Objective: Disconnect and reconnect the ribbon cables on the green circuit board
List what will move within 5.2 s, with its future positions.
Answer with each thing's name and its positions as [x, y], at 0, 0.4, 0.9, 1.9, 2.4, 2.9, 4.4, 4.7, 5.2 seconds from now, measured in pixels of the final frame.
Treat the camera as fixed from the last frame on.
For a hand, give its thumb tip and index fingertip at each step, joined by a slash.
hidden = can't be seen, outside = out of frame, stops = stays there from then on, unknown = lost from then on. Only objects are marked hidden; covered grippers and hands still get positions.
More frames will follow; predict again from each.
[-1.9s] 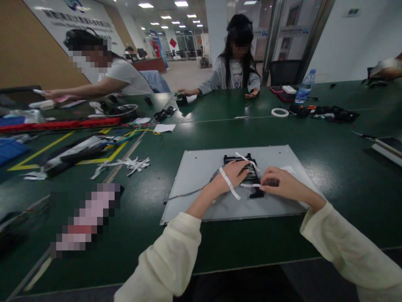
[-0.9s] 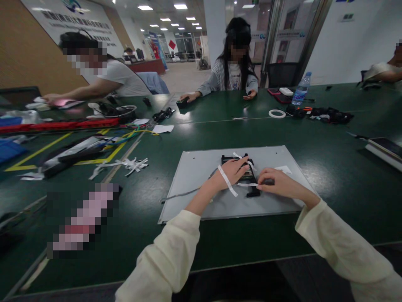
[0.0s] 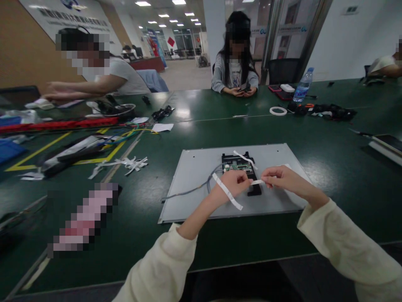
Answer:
white tape strip: [227, 191] [238, 204] [239, 205] [237, 201] [236, 203] [234, 200] [210, 169] stops
left hand: [253, 181]/[247, 189] [250, 183]/[248, 189] [249, 183]/[246, 186] [248, 186]/[241, 185] [242, 188]/[238, 190] [239, 188]/[237, 191] [202, 168]/[206, 167] [203, 170]/[210, 166] [191, 173]/[195, 174]
right hand: [262, 179]/[263, 185] [258, 180]/[263, 186] [258, 179]/[262, 183] [263, 181]/[267, 179] [271, 178]/[273, 177] [258, 191]/[257, 183] [219, 181]/[214, 179] [218, 184]/[214, 184] [219, 181]/[215, 179]

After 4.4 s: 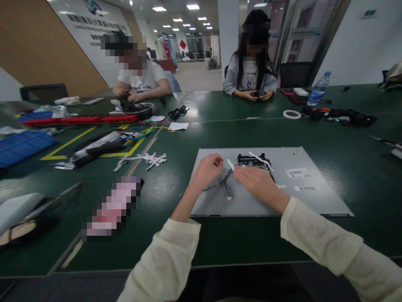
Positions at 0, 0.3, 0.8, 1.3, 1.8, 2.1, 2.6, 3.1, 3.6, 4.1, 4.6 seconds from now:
left hand: [221, 164]/[224, 163] [222, 166]/[228, 162] [211, 168]/[214, 170] [196, 199]/[198, 199] [185, 195]/[191, 195] [190, 178]/[195, 176] [233, 166]/[236, 153] [223, 161]/[228, 155] [228, 167]/[233, 161] [230, 171]/[233, 156] [233, 177]/[234, 156]
right hand: [240, 177]/[234, 175] [237, 180]/[233, 180] [238, 177]/[234, 176] [239, 178]/[235, 176] [238, 179]/[234, 176] [238, 180]/[234, 177] [237, 181]/[234, 181] [239, 175]/[234, 173] [237, 179]/[235, 183] [235, 185]/[233, 185] [234, 192]/[233, 189]

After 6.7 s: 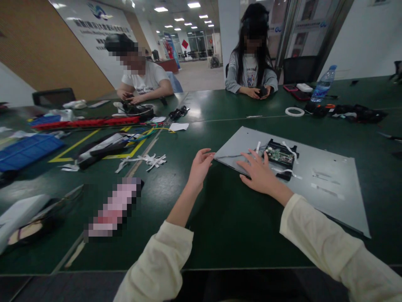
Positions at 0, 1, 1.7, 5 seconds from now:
grey metal display panel: [294, 173] [328, 176] [338, 178] [345, 167]
right hand: [242, 175]/[238, 164] [271, 156]/[272, 149] [286, 155]/[294, 148] unknown

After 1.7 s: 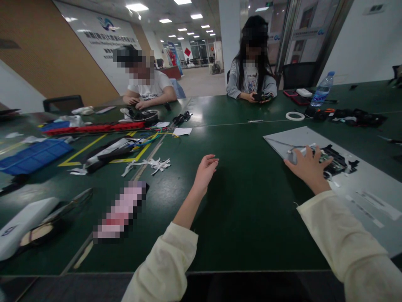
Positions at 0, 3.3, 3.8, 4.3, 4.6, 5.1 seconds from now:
grey metal display panel: [339, 180] [344, 169] stops
green circuit board on black bracket with cables: [331, 161] hidden hidden hidden [257, 171] [252, 177]
white tape strip: [234, 176] [234, 176] [234, 176] [234, 176] [234, 176] [226, 174]
left hand: [218, 162]/[216, 156] [222, 163]/[220, 158] [222, 164]/[220, 158] [219, 160]/[218, 155] [224, 160]/[227, 162] [228, 171]/[227, 171]

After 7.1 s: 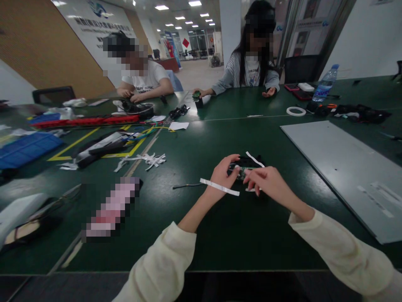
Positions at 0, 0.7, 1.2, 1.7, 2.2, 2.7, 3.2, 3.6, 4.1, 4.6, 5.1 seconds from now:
grey metal display panel: [349, 169] [350, 170] [350, 169] [348, 170] [335, 169] [311, 172] [292, 178] [270, 179] [254, 182] stops
green circuit board on black bracket with cables: [247, 170] [249, 175] [249, 176] [247, 178] [245, 179] [240, 172] [231, 165] [228, 163] [232, 166] [243, 169] [249, 172]
white tape strip: [220, 187] [221, 188] [221, 190] [219, 189] [218, 187] [206, 182] [196, 180] [193, 182] [200, 184] [211, 184] [217, 186]
left hand: [238, 169]/[240, 157] [242, 185]/[244, 167] [242, 188]/[242, 169] [240, 188]/[239, 171] [239, 191]/[238, 173] [233, 183]/[234, 166] [225, 176]/[224, 158] [221, 174]/[221, 156] [226, 178]/[226, 161] [237, 181]/[238, 163] [243, 184]/[243, 165]
right hand: [245, 175]/[245, 184] [305, 152]/[315, 146] [308, 153]/[318, 152] [304, 153]/[314, 151] [291, 157]/[300, 151] [273, 169]/[275, 158] [261, 193]/[260, 172] [254, 219]/[245, 193] [261, 229]/[245, 210] [320, 230]/[308, 204] [295, 170]/[296, 159]

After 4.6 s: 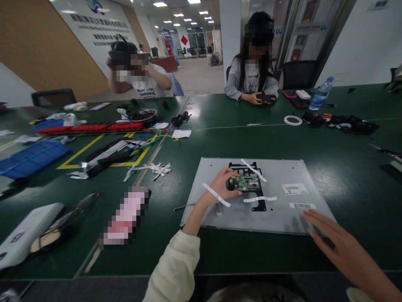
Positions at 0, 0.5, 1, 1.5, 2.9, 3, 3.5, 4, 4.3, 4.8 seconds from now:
green circuit board on black bracket with cables: [246, 182] [251, 185] [261, 180] [254, 182] [258, 184] stops
white tape strip: [216, 195] [222, 197] [232, 189] [231, 189] [236, 195] [236, 195] [237, 195] [245, 179] stops
white tape strip: [254, 170] [254, 170] [254, 170] [254, 170] [254, 170] [265, 174] stops
left hand: [240, 193]/[241, 177] [245, 196]/[245, 179] [256, 190]/[254, 173] [250, 191]/[249, 176] [253, 193]/[258, 179] [252, 194]/[258, 179] [255, 190]/[259, 176] [258, 169]/[262, 166] stops
right hand: [312, 237]/[302, 215] [291, 182]/[293, 171] [287, 179]/[288, 168] [288, 179]/[289, 168] [281, 185]/[273, 175] [280, 185]/[273, 179] [281, 185]/[274, 182] [279, 185]/[271, 181] [278, 186]/[269, 182] [281, 188]/[272, 184]

